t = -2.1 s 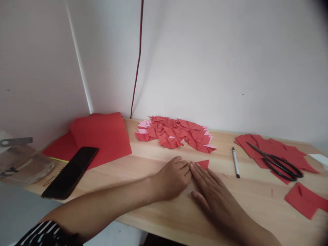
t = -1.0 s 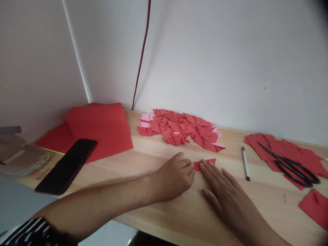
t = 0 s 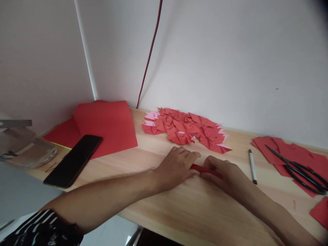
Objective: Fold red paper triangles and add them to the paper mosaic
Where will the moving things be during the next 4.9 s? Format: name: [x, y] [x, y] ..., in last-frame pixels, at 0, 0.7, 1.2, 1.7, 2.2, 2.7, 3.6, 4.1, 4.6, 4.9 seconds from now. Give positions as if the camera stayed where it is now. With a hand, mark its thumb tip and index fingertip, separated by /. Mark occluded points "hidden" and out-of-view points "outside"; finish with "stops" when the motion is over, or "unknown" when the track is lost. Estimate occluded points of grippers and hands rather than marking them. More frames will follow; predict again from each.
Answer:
left hand: [201, 174]/[199, 160] [192, 168]/[194, 170] [193, 170]/[193, 172] [197, 168]/[191, 171] [202, 176]/[197, 174] [195, 171]/[194, 172] [195, 172]/[188, 174] [196, 170]/[186, 169] [193, 166]/[184, 168] [193, 166]/[186, 168]
right hand: [204, 170]/[211, 175] [203, 168]/[201, 176] [203, 170]/[200, 178] [205, 170]/[209, 181] [202, 173]/[206, 183] [202, 172]/[205, 181] [204, 171]/[208, 181] [208, 169]/[209, 178] [211, 169]/[218, 181] [212, 168]/[210, 168]

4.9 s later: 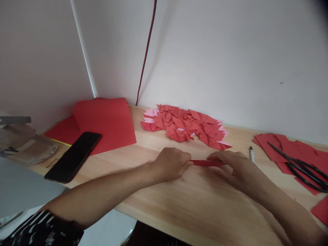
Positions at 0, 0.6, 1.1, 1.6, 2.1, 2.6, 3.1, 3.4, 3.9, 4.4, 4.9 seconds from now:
folded red paper piece: [202, 163] [196, 171] [200, 165] [200, 158] [200, 158] [202, 158] [207, 162] [205, 158] [205, 154] [199, 156] [197, 157]
left hand: [191, 163]/[184, 165] [192, 169]/[192, 171] [192, 163]/[185, 171] [198, 160]/[195, 168] [192, 141]/[198, 149] [203, 165]/[197, 167] [207, 172]/[198, 171] [201, 159]/[195, 159] [199, 153]/[194, 147] [196, 149]/[190, 141] [196, 153]/[190, 132]
right hand: [210, 165]/[209, 165] [202, 167]/[201, 176] [208, 160]/[213, 173] [206, 158]/[211, 172] [209, 155]/[215, 171] [204, 160]/[208, 171] [201, 162]/[208, 180] [207, 156]/[210, 177] [205, 157]/[204, 174] [213, 153]/[203, 158] [203, 159]/[203, 169]

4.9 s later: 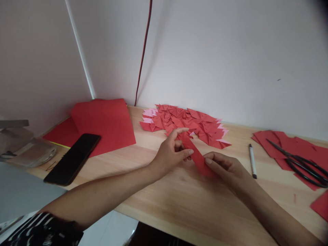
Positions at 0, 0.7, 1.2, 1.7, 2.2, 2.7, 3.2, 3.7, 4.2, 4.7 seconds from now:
left hand: [196, 152]/[189, 131] [194, 156]/[189, 149] [190, 156]/[192, 156] [196, 161]/[197, 162] [197, 163]/[195, 162] [200, 164]/[195, 160] [198, 162]/[194, 158] [196, 161]/[193, 145] [202, 160]/[196, 155] [200, 156]/[194, 157]
right hand: [203, 158]/[203, 168] [209, 158]/[206, 157] [203, 162]/[203, 164] [203, 163]/[203, 163] [205, 162]/[208, 163] [206, 159]/[209, 156] [205, 160]/[203, 160] [205, 160]/[202, 162] [206, 157]/[204, 165] [202, 161]/[202, 168]

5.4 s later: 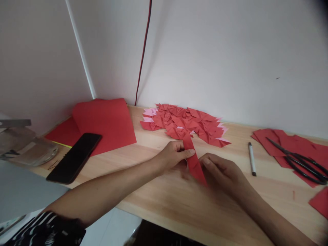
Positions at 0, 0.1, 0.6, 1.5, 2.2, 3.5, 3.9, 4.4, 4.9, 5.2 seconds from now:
folded red paper piece: [193, 161] [193, 161] [191, 169] [194, 171] [200, 167] [214, 167] [194, 166] [208, 165] [214, 161] [206, 166]
left hand: [201, 152]/[194, 157] [202, 153]/[194, 157] [202, 159]/[199, 170] [194, 165]/[192, 171] [195, 167]/[195, 163] [197, 185]/[201, 165] [189, 193]/[189, 167] [212, 214]/[210, 171] [210, 216]/[203, 170] [209, 214]/[202, 171]
right hand: [203, 160]/[203, 170] [207, 158]/[204, 159] [204, 164]/[200, 165] [200, 164]/[200, 173] [202, 160]/[208, 168] [195, 187]/[203, 161] [200, 187]/[198, 163] [207, 189]/[199, 164] [206, 188]/[202, 162] [213, 187]/[217, 162]

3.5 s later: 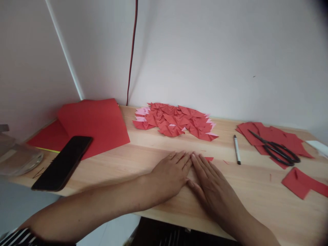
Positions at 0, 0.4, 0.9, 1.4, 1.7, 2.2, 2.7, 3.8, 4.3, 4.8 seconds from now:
folded red paper piece: [205, 159] [187, 160] [200, 159] [205, 154] [198, 159] [206, 155] [196, 161] [189, 160] [187, 156] [190, 152]
left hand: [191, 178]/[194, 159] [183, 186]/[182, 162] [204, 203]/[202, 164] [203, 204]/[196, 163] [202, 203]/[195, 164] [203, 200]/[197, 163] [190, 176]/[194, 169] [187, 159]/[189, 162] [184, 150]/[186, 146] [192, 152]/[187, 147]
right hand: [188, 180]/[195, 155] [193, 180]/[190, 158] [200, 181]/[192, 159] [199, 180]/[194, 156] [205, 178]/[207, 154] [198, 181]/[197, 157] [206, 181]/[202, 159] [190, 157]/[191, 162] [194, 154]/[195, 160] [196, 150]/[196, 157]

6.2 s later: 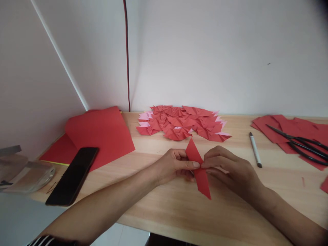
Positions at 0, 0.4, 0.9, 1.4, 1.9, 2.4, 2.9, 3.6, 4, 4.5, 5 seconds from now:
folded red paper piece: [198, 169] [195, 154] [196, 155] [198, 154] [196, 151] [198, 151] [197, 152] [192, 149] [191, 148] [193, 152] [193, 157]
left hand: [203, 165]/[200, 165] [204, 161]/[202, 167] [209, 166]/[205, 168] [204, 162]/[202, 161] [197, 157]/[203, 159] [195, 157]/[202, 164] [194, 158]/[202, 162] [191, 151]/[195, 166] [195, 151]/[194, 159] [199, 155]/[198, 155] [202, 161]/[199, 158]
right hand: [207, 166]/[201, 168] [205, 158]/[205, 163] [206, 160]/[209, 166] [206, 159]/[209, 164] [201, 159]/[203, 163] [200, 157]/[202, 162] [198, 160]/[200, 165] [196, 158]/[200, 159] [197, 157]/[199, 162] [206, 163]/[205, 165] [210, 171]/[202, 173]

